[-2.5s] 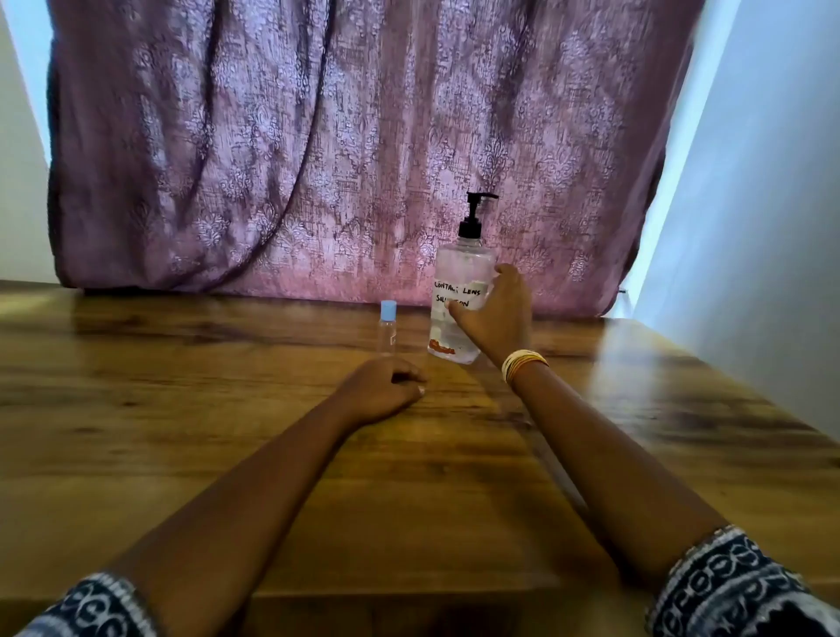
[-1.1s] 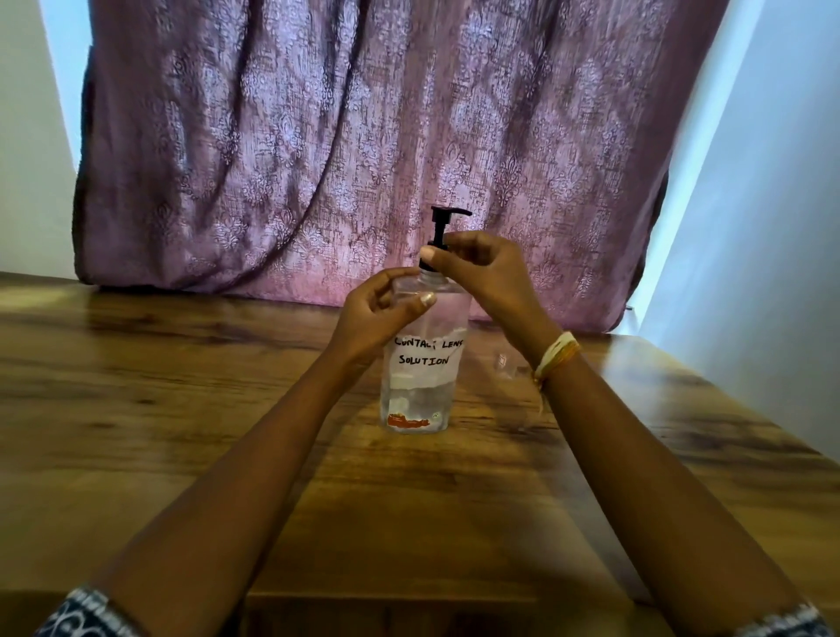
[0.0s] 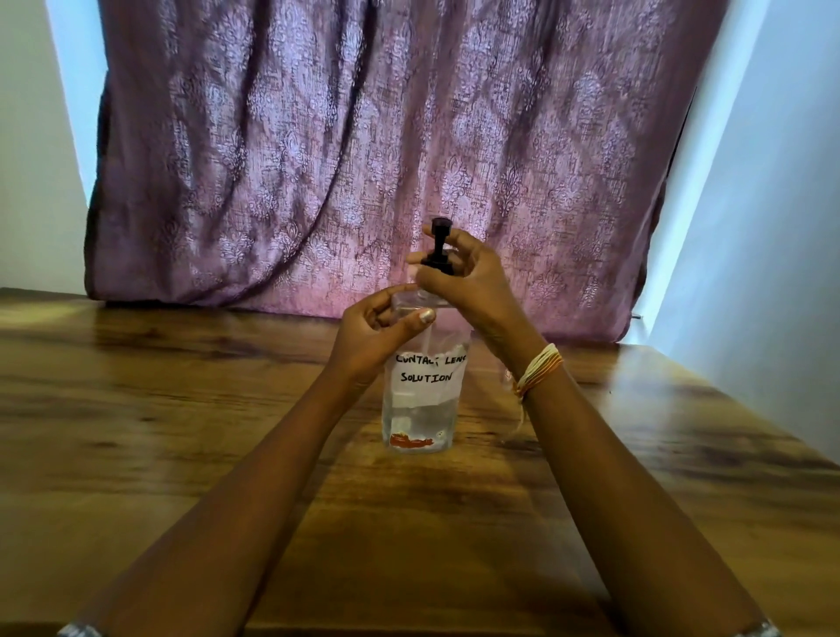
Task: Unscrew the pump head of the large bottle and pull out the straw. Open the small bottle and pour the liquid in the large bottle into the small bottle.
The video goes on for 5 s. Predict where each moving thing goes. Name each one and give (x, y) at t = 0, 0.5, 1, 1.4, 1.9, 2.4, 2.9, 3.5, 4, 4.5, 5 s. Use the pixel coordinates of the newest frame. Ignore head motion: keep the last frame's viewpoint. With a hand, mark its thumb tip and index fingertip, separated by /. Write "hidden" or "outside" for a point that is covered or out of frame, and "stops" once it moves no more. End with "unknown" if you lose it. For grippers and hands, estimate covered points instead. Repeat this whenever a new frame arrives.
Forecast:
large clear labeled bottle: (425, 372) (425, 371) (427, 371) (427, 372) (427, 371) (428, 377) (429, 375) (465, 371) (587, 374) (594, 374) (595, 373)
black pump head with straw: (440, 252) (441, 249) (435, 251) (435, 252) (446, 220) (508, 83) (555, 231) (591, 393) (639, 410) stops
left hand: (427, 314)/(424, 293) (430, 319)/(424, 292) (430, 318)/(425, 291) (432, 316)/(427, 290) (430, 312)/(426, 291) (437, 303)/(429, 293) (450, 379)/(424, 330) (460, 444)/(448, 376) (582, 438)/(554, 375) (578, 443)/(547, 372) (471, 412)/(466, 397)
right hand: (410, 274)/(426, 239) (424, 268)/(457, 233) (446, 256)/(451, 232) (450, 256)/(443, 233) (451, 233)/(445, 212) (517, 82)/(509, 71) (558, 229)/(560, 211) (584, 388)/(589, 393) (629, 403)/(651, 404) (654, 392)/(666, 401) (576, 449)/(564, 471)

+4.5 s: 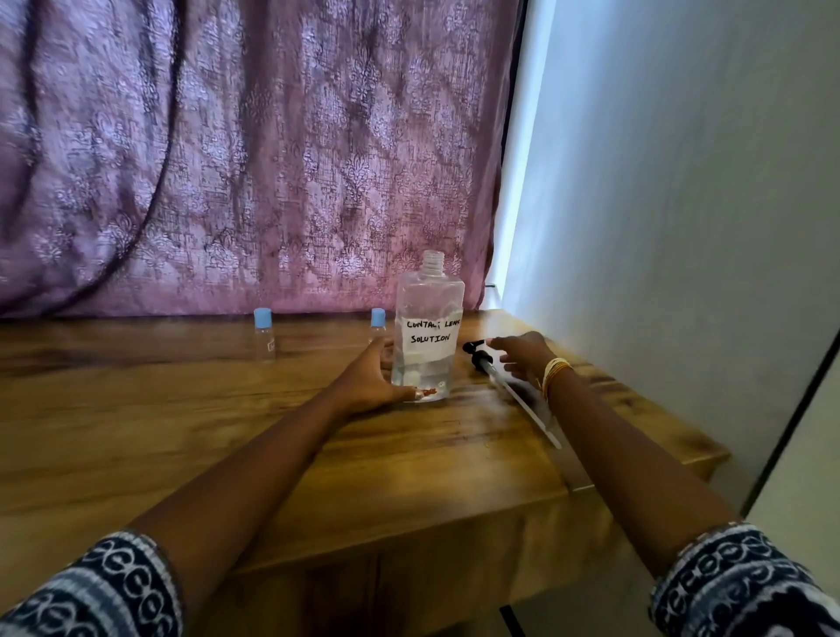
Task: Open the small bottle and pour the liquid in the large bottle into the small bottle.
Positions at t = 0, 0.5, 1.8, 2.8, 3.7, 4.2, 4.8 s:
small clear bottle: (377, 336) (377, 336) (282, 360) (263, 388) stops
small blue cap: (378, 317) (378, 317) (281, 337) (259, 350) stops
left hand: (421, 392)/(397, 338) (324, 381)/(321, 369) (249, 367)/(253, 356) (274, 377)/(273, 375) (272, 386)/(268, 373) stops
right hand: (486, 342)/(498, 349) (412, 396)/(402, 415) (267, 363)/(279, 346) (255, 354)/(255, 344) (249, 370)/(262, 339) (256, 370)/(253, 330) (250, 362)/(261, 332)

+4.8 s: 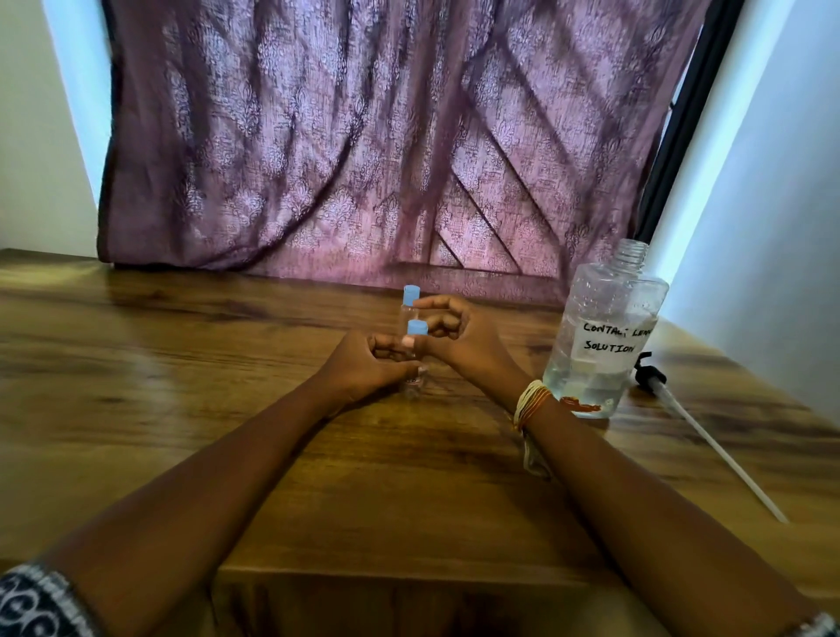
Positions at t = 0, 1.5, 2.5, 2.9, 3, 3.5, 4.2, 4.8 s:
large clear labeled bottle: (604, 338) (604, 338) (522, 321) (510, 335) (514, 337) (514, 325) (517, 321) (518, 319)
small clear bottle: (415, 368) (432, 375) (430, 375) (439, 382) stops
small blue cap: (417, 328) (452, 361) (452, 361) hidden hidden hidden hidden hidden
left hand: (421, 369)/(422, 356) (437, 377)/(439, 360) (441, 367)/(446, 352) (444, 364)/(455, 355) (448, 364)/(457, 354) stops
right hand: (406, 343)/(417, 311) (603, 288)/(609, 274) (492, 322)/(523, 268) (472, 356)/(483, 304) (472, 356)/(481, 306) (476, 344)/(477, 304) (479, 337)/(478, 299) (480, 338)/(479, 299)

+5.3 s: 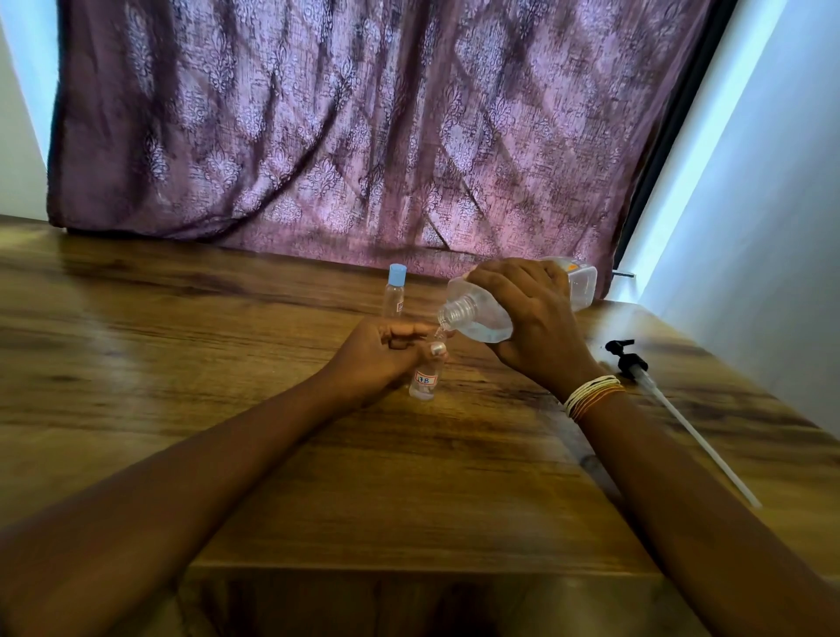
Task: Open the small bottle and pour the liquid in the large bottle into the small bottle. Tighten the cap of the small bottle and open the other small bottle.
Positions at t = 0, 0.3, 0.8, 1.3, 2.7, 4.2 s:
large clear labeled bottle: (511, 302) (510, 302) (511, 302) (512, 301) (508, 303) (535, 287)
small clear bottle: (427, 370) (426, 371) (427, 371) (427, 371) (426, 370) (394, 352)
left hand: (437, 352)/(446, 335) (434, 351)/(443, 334) (433, 352)/(441, 337) (434, 350)/(443, 334) (438, 349)/(447, 336) (402, 353)/(407, 331)
right hand: (466, 319)/(470, 279) (468, 319)/(472, 278) (467, 317)/(472, 278) (469, 316)/(473, 278) (464, 319)/(468, 280) (441, 349)/(419, 312)

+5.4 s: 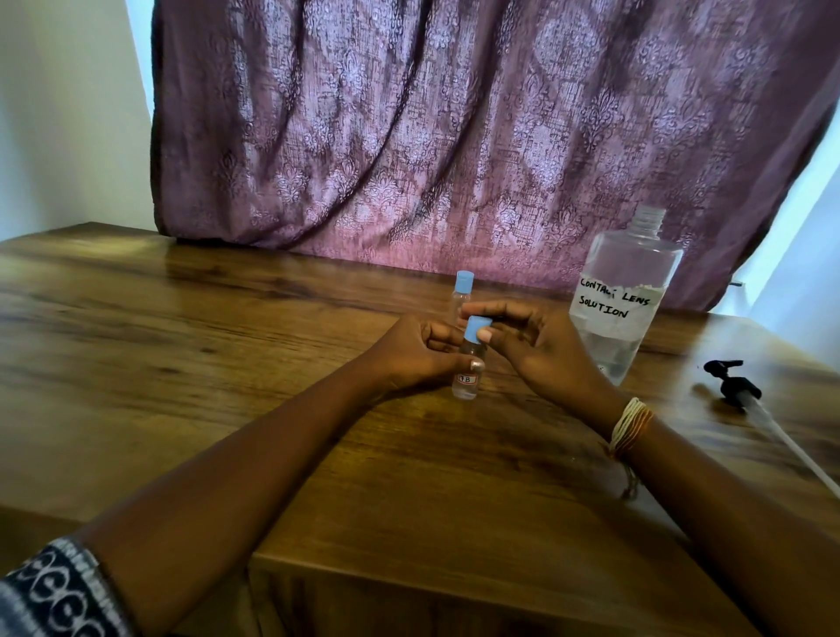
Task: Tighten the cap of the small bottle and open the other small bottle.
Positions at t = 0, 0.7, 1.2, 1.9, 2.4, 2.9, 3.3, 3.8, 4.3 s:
small clear bottle: (469, 372) (470, 377) (471, 378) (473, 378) (473, 379) (476, 375) (479, 366) (497, 335) (497, 335)
small blue cap: (478, 330) (480, 330) (480, 335) (479, 337) (480, 338) (483, 336) (486, 330) (504, 303) (503, 302)
left hand: (476, 368)/(477, 351) (477, 372)/(478, 353) (481, 376)/(483, 357) (481, 379)/(485, 359) (479, 378)/(482, 359) (475, 390)/(483, 355) (434, 365)/(451, 354) (450, 339)/(445, 343) (472, 313)/(463, 316)
right hand: (478, 334)/(467, 307) (467, 351)/(471, 309) (475, 345)/(477, 287) (479, 348)/(475, 293) (482, 347)/(472, 310) (474, 352)/(471, 310) (464, 384)/(470, 343) (476, 357)/(496, 334) (498, 379)/(514, 346)

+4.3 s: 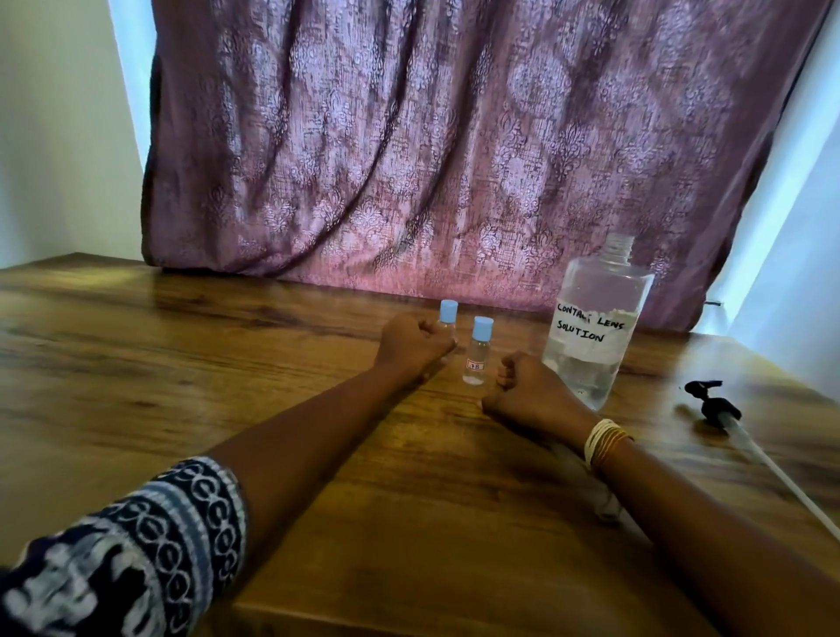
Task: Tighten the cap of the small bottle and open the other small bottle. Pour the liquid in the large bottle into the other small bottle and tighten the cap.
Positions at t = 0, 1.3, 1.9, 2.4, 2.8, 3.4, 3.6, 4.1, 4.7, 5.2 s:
large clear labeled bottle: (595, 327) (595, 327) (595, 327) (595, 327) (595, 327) (595, 327) (595, 327) (592, 329) (542, 329) (537, 353)
small clear bottle: (444, 339) (445, 406) (444, 407) (444, 403) (427, 380) (428, 385) (446, 398) (447, 400) (453, 402) (451, 408)
small blue cap: (448, 311) (451, 367) (451, 371) (449, 360) (468, 383) (449, 388) hidden hidden hidden hidden
left hand: (453, 338)/(445, 341) (458, 429)/(456, 407) (460, 430)/(454, 406) (460, 428)/(446, 405) (447, 405)/(431, 389) (449, 408)/(433, 391) (460, 428)/(451, 396) (449, 406)/(459, 387) (456, 400)/(464, 386) (456, 386)/(471, 378)
right hand: (480, 404)/(495, 371) (443, 381)/(440, 342) (442, 386)/(443, 326) (442, 379)/(451, 334) (465, 389)/(456, 373) (475, 408)/(491, 388) (568, 295)/(576, 304) (582, 295)/(618, 283) (514, 364)/(532, 289) (495, 370)/(488, 315)

